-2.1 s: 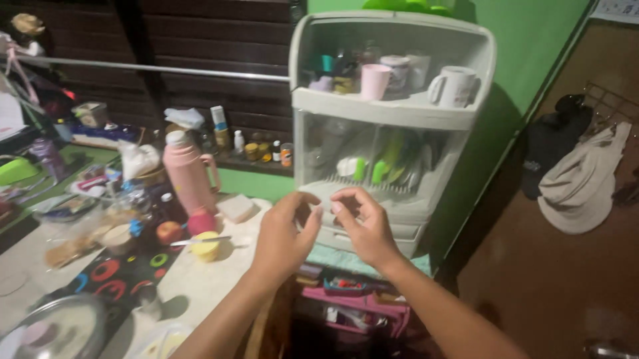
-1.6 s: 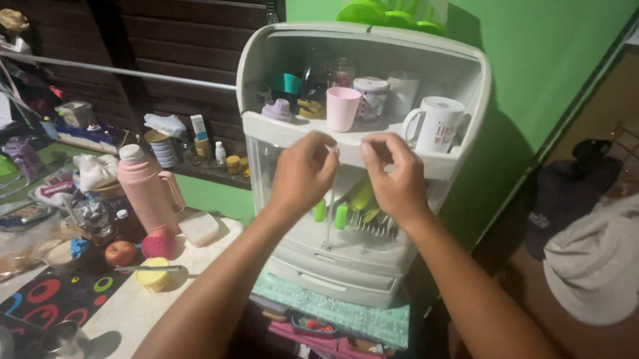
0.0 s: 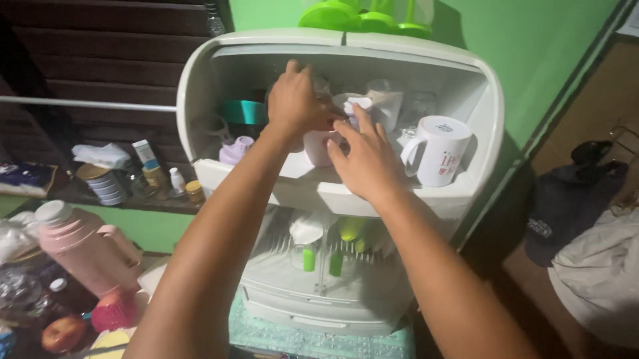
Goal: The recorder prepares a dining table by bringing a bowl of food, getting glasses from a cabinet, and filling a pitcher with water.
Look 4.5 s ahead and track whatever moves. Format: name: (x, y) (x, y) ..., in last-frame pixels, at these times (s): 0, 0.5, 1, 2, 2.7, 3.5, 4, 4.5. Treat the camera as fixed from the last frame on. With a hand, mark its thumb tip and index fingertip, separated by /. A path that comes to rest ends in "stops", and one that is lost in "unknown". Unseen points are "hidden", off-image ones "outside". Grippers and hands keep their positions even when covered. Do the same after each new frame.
clear drinking glass: (316, 88) (293, 93) (215, 166) hidden hidden hidden hidden hidden
left hand: (337, 114)/(311, 78) (306, 107)/(290, 64) (235, 167)/(177, 129) unknown
right hand: (330, 146)/(335, 125) (332, 158)/(335, 128) (306, 184)/(310, 162) unknown

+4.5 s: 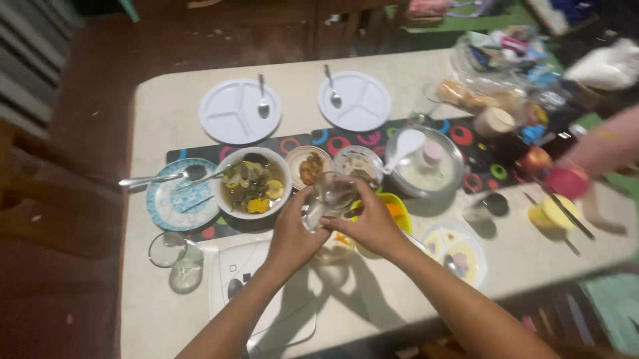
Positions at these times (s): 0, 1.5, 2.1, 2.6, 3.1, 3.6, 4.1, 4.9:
clear drinking glass: (329, 201) (325, 146) (323, 141) (313, 129) (313, 129) (313, 129) (313, 129) hidden
left hand: (328, 224)/(311, 186) (308, 215)/(317, 196) (317, 207)/(320, 193) (316, 202)/(316, 188) (321, 211)/(312, 213) (373, 302)/(373, 265) (399, 305)/(397, 273) outside
right hand: (325, 222)/(335, 180) (320, 169)/(337, 145) (317, 168)/(334, 145) (331, 168)/(344, 136) (364, 169)/(358, 163) (374, 232)/(347, 224) (434, 314)/(411, 286) outside

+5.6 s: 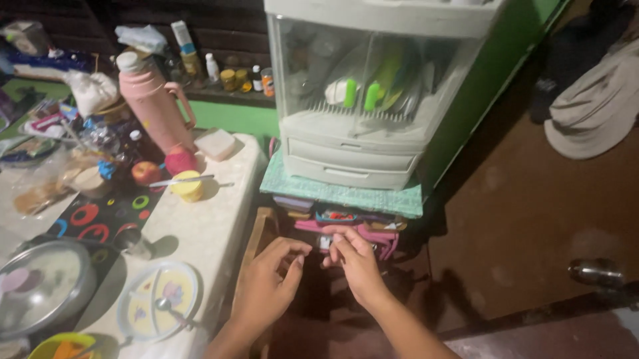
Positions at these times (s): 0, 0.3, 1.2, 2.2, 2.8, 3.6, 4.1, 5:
clear right-hinged cabinet door with green handle: (415, 90) (415, 90) (425, 68) (429, 82) (429, 74) (400, 57) (379, 48) (379, 48)
clear left-hinged cabinet door with green handle: (321, 80) (321, 80) (321, 80) (321, 80) (321, 80) (321, 80) (321, 80) (270, 92)
left hand: (301, 258)/(306, 248) (335, 209)/(341, 198) (363, 167)/(365, 163) (355, 159)/(358, 155) (353, 161)/(356, 158) (344, 157)/(347, 153) (343, 149)/(344, 146) (287, 176)/(283, 172)
right hand: (336, 237)/(325, 232) (356, 185)/(350, 176) (362, 117)/(375, 94) (416, 164)/(432, 153) (407, 164)/(426, 153) (366, 102)/(372, 94) (353, 132)/(356, 119) (300, 158)/(301, 155)

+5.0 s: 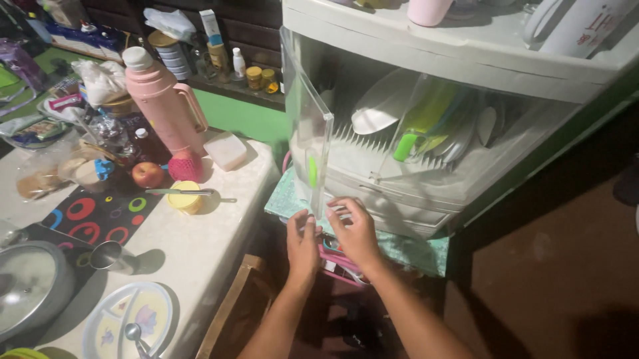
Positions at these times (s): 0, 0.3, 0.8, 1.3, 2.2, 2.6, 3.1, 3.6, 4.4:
clear left-hinged cabinet door with green handle: (308, 125) (301, 125) (325, 109) (335, 120) stops
white plastic drawer: (369, 191) (369, 191) (369, 191) (369, 191) (369, 191) (367, 217) (348, 244) stops
left hand: (312, 220)/(308, 212) (305, 221)/(304, 212) (341, 189)/(337, 184) (374, 204)/(368, 194) (329, 258)/(330, 252) (332, 258)/(336, 253) (328, 259)/(330, 253) (329, 262)/(329, 256) (333, 263)/(327, 245)
right hand: (329, 210)/(331, 205) (324, 222)/(324, 211) (358, 222)/(358, 212) (388, 225)/(380, 222) (368, 222)/(361, 220) (364, 230)/(357, 228) (353, 262)/(343, 259) (353, 265)/(340, 263) (374, 273)/(364, 270)

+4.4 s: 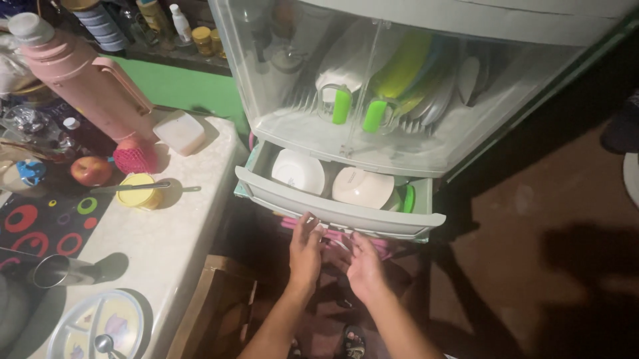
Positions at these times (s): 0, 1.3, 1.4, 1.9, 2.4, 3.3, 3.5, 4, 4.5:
white plastic drawer: (334, 209) (334, 183) (336, 181) stops
left hand: (317, 230)/(310, 213) (330, 197)/(314, 187) (332, 194)/(315, 184) (331, 195)/(322, 186) (369, 254)/(368, 233) (299, 313)/(298, 302) (333, 350)/(327, 328) outside outside
right hand: (357, 235)/(348, 233) (352, 204)/(347, 199) (353, 204)/(349, 199) (354, 208)/(351, 204) (360, 218)/(334, 209) (327, 332)/(331, 297) (354, 356)/(365, 313) outside outside

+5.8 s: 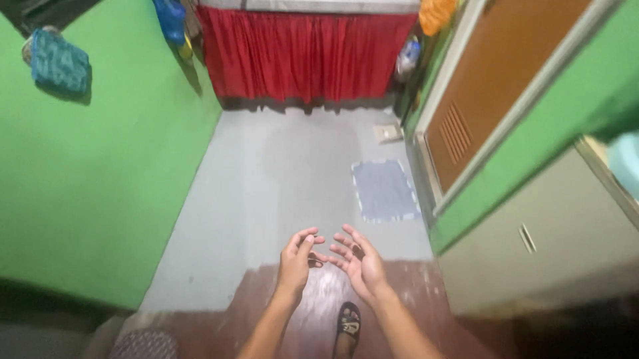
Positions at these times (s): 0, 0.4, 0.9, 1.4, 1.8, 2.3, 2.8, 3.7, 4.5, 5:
clear glass pitcher: hidden outside outside outside outside outside outside outside (245, 36) (214, 129)
left hand: (310, 235)/(316, 228) (325, 160)/(328, 157) (314, 100)/(316, 95) (326, 54)/(324, 61) (338, 22)/(340, 22) outside outside outside (249, 54)/(250, 60) (222, 140)/(229, 144)
right hand: (358, 234)/(345, 227) (364, 154)/(353, 153) (339, 96)/(333, 96) (337, 52)/(334, 55) (354, 21)/(351, 20) outside outside outside (251, 56)/(235, 36) (232, 146)/(207, 146)

